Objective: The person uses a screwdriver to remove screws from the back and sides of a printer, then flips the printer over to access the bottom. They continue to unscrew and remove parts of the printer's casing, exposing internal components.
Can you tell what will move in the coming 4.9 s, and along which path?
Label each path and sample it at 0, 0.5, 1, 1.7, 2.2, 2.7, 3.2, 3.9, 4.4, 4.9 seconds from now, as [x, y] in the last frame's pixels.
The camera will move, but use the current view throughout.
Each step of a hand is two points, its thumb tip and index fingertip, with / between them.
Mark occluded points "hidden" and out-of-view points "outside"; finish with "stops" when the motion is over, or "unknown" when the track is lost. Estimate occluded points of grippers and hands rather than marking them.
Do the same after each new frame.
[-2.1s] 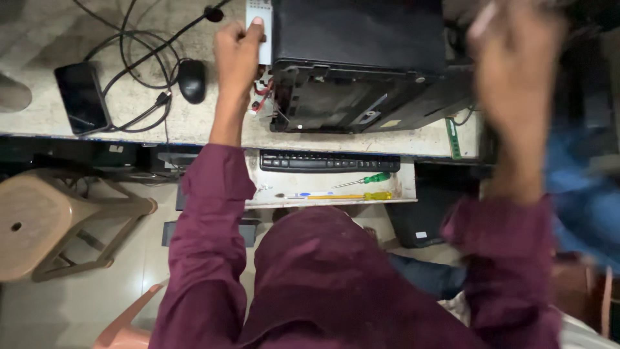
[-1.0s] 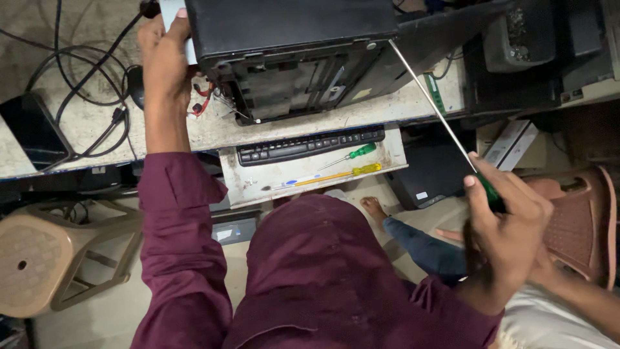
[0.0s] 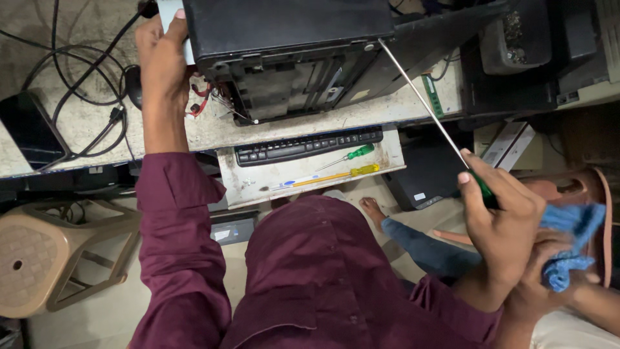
long green-handled screwdriver: [444, 131] [463, 127] [488, 81] [454, 60] [452, 93] [424, 87] [447, 109] [460, 120] [476, 107] [405, 91]
left hand: [183, 12]/[196, 26] [185, 11]/[197, 22] [191, 13]/[202, 14] [185, 15]/[195, 27] [183, 21]/[187, 19] [188, 21]/[178, 9] [190, 23]/[181, 10] [187, 21]/[179, 9] [188, 23]/[179, 19] [184, 24]/[178, 15]
right hand: [466, 175]/[470, 156] [492, 167]/[490, 139] [513, 94]/[508, 76] [466, 75]/[480, 67] [483, 124]/[494, 114] [455, 88]/[464, 88] [480, 134]/[485, 138] [494, 154]/[497, 157] [510, 132]/[517, 132] [439, 113]/[449, 114]

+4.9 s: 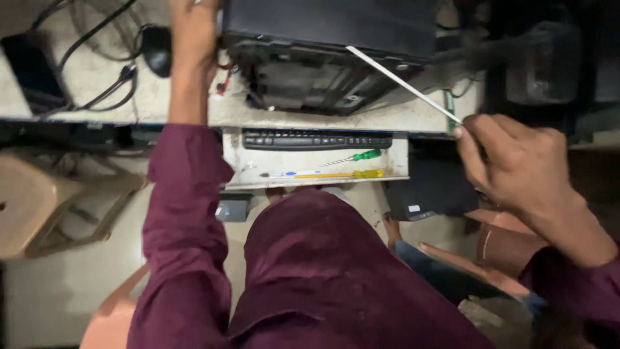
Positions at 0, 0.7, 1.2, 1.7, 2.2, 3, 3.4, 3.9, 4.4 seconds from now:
long green-handled screwdriver: [431, 102] [421, 65] [311, 59] [309, 141] [287, 92] [344, 118] [338, 122] [372, 75] [354, 98]
right hand: [462, 131]/[471, 133] [460, 107]/[471, 85] [394, 160]/[398, 135] [279, 229]/[309, 184] [277, 164]/[304, 170] [352, 185]/[349, 183] [337, 194]/[339, 191] [459, 122]/[431, 153] outside/[366, 50]

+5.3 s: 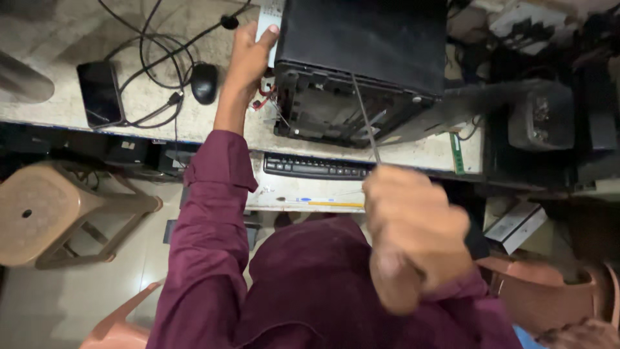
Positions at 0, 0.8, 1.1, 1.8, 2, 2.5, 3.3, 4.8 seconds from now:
black computer case: [358, 63] [358, 63] [358, 63] [358, 63] [358, 63] [358, 63] [358, 63] [353, 44]
long green-handled screwdriver: [375, 155] [412, 200] [385, 194] [345, 183] [344, 182] [350, 178] stops
black hinged case panel: [465, 109] [465, 109] [465, 109] [465, 109] [465, 109] [465, 109] [465, 109] [415, 80]
left hand: [275, 24]/[281, 26] [271, 26]/[277, 35] [266, 25]/[274, 31] [262, 23]/[272, 24] [259, 22]/[269, 25] [262, 19]/[272, 21] [263, 17]/[272, 20] [256, 3]/[257, 3]
right hand: [377, 257]/[391, 249] [401, 198]/[407, 215] [382, 202]/[384, 194] [320, 191]/[315, 183] [326, 189]/[324, 181] [432, 140]/[445, 133] [478, 150]/[471, 144] [411, 82]/[390, 76]

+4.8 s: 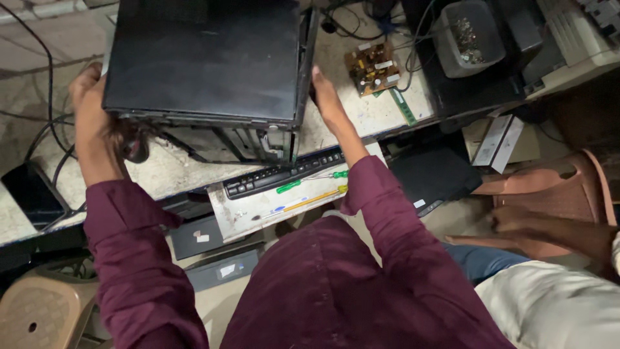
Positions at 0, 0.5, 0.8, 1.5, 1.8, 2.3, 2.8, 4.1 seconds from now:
black hinged case panel: [306, 73] [307, 70] [317, 84] [321, 82] [320, 81] [306, 66] [314, 76] [314, 76]
right hand: [316, 69]/[299, 70] [331, 67]/[322, 53] [338, 66]/[337, 55] [351, 56]/[330, 61] [359, 59]/[331, 64] [324, 67]/[313, 46] [349, 116]/[339, 102] [341, 214]/[337, 215]

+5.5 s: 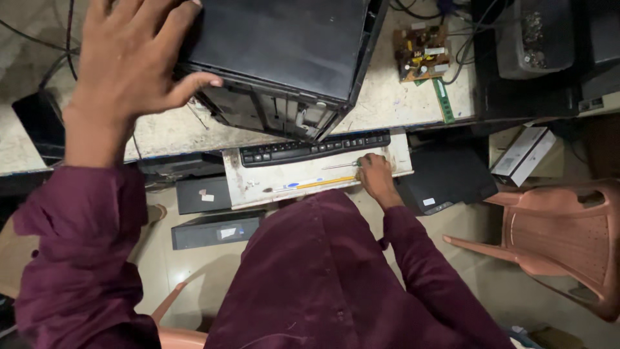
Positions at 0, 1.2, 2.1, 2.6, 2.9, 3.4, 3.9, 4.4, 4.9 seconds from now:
black computer case: [281, 58] [273, 65] [272, 67] [272, 66] [278, 68] [276, 62] [266, 61] [258, 56] [258, 56]
short green-handled screwdriver: [356, 164] [364, 161] [316, 162] [287, 152] [277, 143] [262, 119] [258, 125] [250, 131] [234, 138]
black hinged case panel: [366, 58] [366, 58] [366, 58] [366, 58] [366, 58] [366, 58] [366, 58] [366, 58] [357, 50]
left hand: [216, 83]/[180, 15] [221, 90]/[181, 8] [217, 77]/[178, 18] [216, 80]/[176, 18] [219, 80]/[175, 19] [216, 80]/[173, 17] [218, 78]/[168, 5] [258, 146]/[243, 123] [232, 136]/[237, 119]
right hand: [363, 172]/[361, 161] [368, 174]/[366, 162] [324, 177]/[326, 160] [295, 166]/[282, 142] [279, 140]/[261, 127] [251, 132]/[248, 123] [251, 131]/[250, 110] [267, 135]/[259, 130] [375, 55]/[377, 17]

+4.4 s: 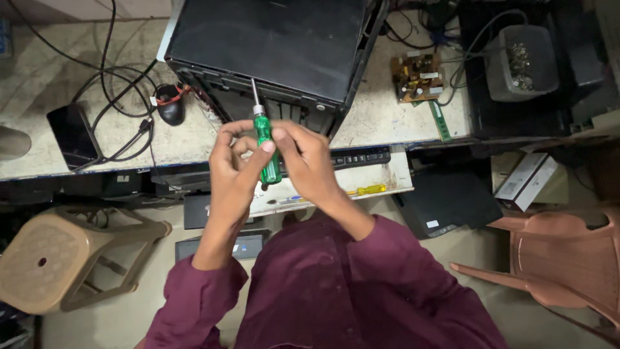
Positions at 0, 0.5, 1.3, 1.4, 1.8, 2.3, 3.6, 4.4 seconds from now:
black computer case: [266, 60] [266, 60] [266, 60] [266, 60] [266, 60] [266, 60] [268, 72] [272, 72]
short green-handled screwdriver: [263, 131] [247, 136] [254, 138] [265, 141] [315, 148] [334, 137] [317, 143] [219, 89]
black hinged case panel: [366, 60] [363, 62] [389, 87] [387, 88] [382, 96] [381, 100] [362, 111] [362, 111]
left hand: [270, 146]/[256, 125] [246, 134]/[252, 119] [256, 157]/[256, 120] [270, 162]/[273, 125] [325, 159]/[319, 127] [343, 141]/[346, 139] [306, 129]/[320, 144] [225, 107]/[207, 103]
right hand: [278, 136]/[270, 132] [379, 68]/[381, 33] [393, 94]/[408, 53] [393, 96]/[406, 55] [389, 99]/[399, 61] [390, 103]/[399, 68] [302, 58]/[288, 6] [310, 66]/[287, 24]

